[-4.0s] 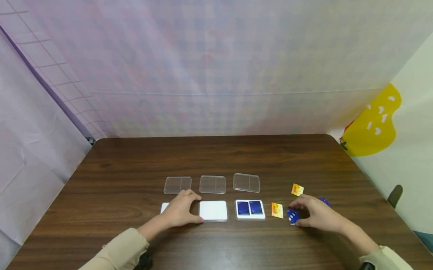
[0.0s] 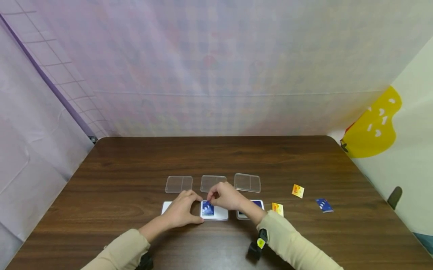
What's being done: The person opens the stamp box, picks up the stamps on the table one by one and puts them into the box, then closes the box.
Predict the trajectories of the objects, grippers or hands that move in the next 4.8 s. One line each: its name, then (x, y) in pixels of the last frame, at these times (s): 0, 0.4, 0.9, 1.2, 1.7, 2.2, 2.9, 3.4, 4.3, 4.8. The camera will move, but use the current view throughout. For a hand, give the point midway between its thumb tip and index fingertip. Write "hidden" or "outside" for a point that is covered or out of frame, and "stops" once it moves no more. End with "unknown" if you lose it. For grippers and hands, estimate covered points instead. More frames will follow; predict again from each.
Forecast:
right hand: (217, 200) (217, 200) (216, 200) (217, 198) (244, 195) (286, 195) (322, 194) (327, 203) (327, 204) (324, 201)

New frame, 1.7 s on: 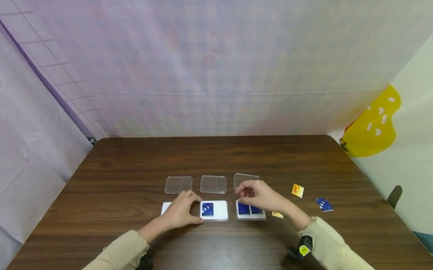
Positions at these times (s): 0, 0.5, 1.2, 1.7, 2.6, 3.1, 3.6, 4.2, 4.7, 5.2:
blue stamp with white pattern: (325, 205) (325, 205) (325, 205) (324, 204) (323, 204) (323, 203) (325, 204) (328, 208) (322, 209) (305, 201)
right hand: (243, 195) (286, 195) (322, 193) (327, 202) (327, 203) (324, 200) (326, 201) (329, 201) (326, 201) (310, 192)

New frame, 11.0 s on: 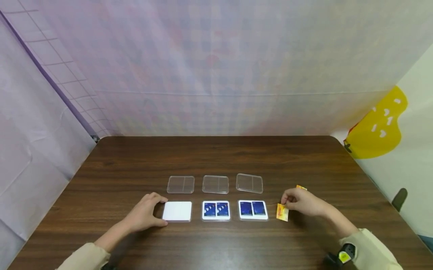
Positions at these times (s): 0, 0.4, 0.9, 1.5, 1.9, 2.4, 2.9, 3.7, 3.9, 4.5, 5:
yellow-orange stamp: (282, 212) (275, 208) (253, 203) (222, 202) (203, 203) (186, 208) (176, 210) (170, 210) stops
right hand: (288, 204) (281, 200) (259, 195) (229, 195) (212, 195) (195, 199) (185, 201) (180, 201) (180, 201) (179, 199) (205, 189)

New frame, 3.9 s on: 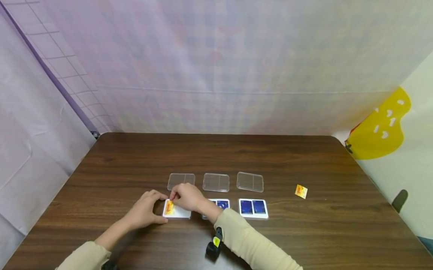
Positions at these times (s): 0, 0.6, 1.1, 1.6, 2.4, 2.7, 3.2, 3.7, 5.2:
right hand: (180, 199) (179, 197) (205, 187) (247, 181) (297, 181) (303, 187) stops

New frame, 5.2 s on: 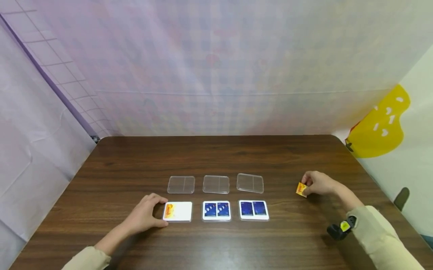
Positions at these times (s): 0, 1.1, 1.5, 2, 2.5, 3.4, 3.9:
yellow-orange stamp: (302, 190) (302, 193) (301, 193) (297, 191) (283, 188) (244, 190) (223, 194)
right hand: (307, 188) (309, 188) (310, 187) (306, 185) (292, 182) (254, 184) (235, 187)

